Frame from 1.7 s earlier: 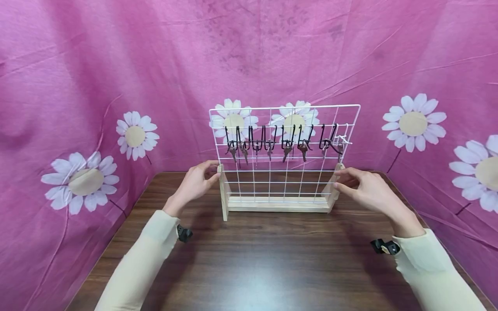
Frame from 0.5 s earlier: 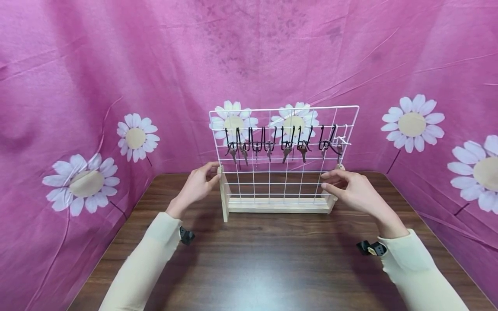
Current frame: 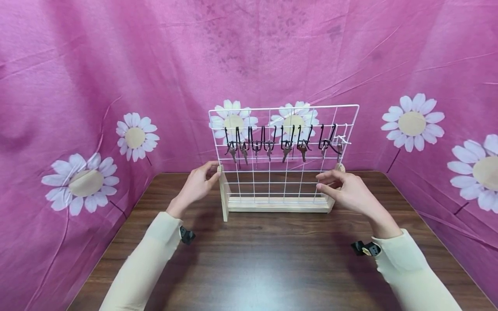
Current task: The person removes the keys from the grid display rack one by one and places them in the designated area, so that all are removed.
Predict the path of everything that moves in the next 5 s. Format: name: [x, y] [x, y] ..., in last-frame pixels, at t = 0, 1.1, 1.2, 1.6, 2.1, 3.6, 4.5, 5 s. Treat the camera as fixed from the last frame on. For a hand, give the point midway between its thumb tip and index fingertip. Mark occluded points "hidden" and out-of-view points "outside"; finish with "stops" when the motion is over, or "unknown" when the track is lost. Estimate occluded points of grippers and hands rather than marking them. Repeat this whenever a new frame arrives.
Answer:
right hand: [323, 183] [306, 181] [306, 182] [300, 183] [294, 183] [273, 179] [259, 177] [254, 174]

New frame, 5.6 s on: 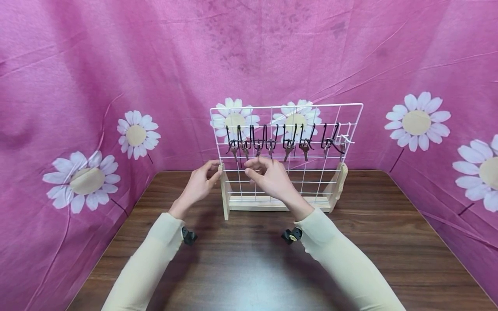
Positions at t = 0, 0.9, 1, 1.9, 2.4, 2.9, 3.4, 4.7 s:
right hand: [249, 169] [242, 161] [241, 160] [239, 156] [238, 155] [236, 155] [236, 156] [236, 164]

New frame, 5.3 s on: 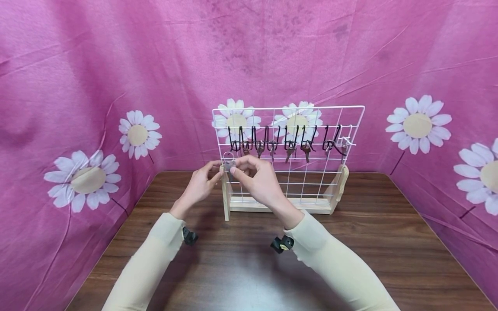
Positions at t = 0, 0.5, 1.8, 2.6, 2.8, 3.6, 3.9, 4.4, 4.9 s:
silver key on a ring: [227, 167] [228, 172] [235, 195] [237, 207] [237, 210] [238, 223] [239, 226] [240, 230] [240, 233]
right hand: [235, 169] [235, 174] [241, 194] [243, 207] [243, 210] [244, 222] [245, 225] [246, 230] [247, 232]

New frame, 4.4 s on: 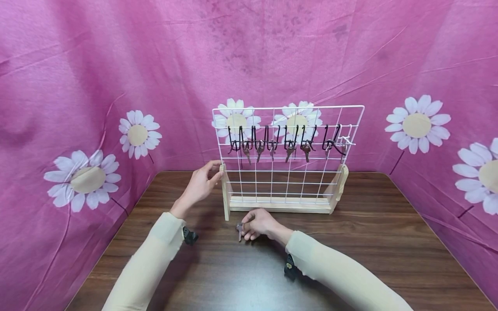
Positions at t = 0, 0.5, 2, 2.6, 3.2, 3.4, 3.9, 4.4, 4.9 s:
right hand: [246, 230] [247, 231] [248, 213] [251, 203] [253, 190] [253, 185] [254, 174] [255, 164] [254, 159]

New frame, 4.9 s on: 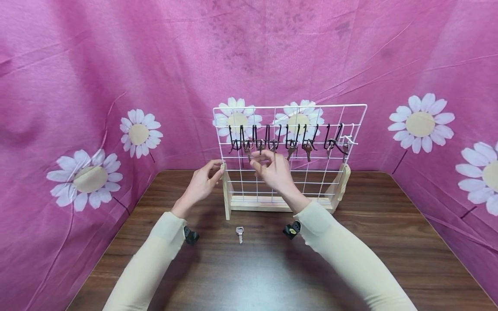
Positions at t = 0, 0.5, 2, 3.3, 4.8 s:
silver key on a ring: [247, 151] [248, 152] [246, 154] [246, 155] [247, 162]

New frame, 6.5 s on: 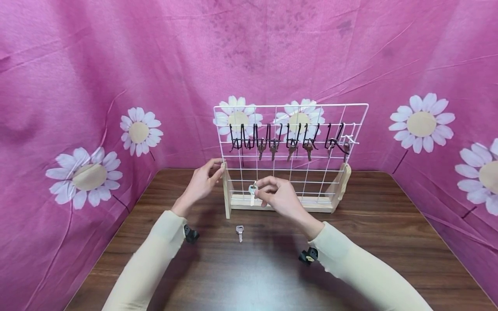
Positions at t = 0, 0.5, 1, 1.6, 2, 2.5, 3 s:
silver key on a ring: [253, 192] [253, 202] [253, 211] [251, 222] [251, 225] [251, 231] [250, 232]
right hand: [260, 191] [260, 202] [259, 210] [257, 222] [257, 226] [257, 232] [258, 232]

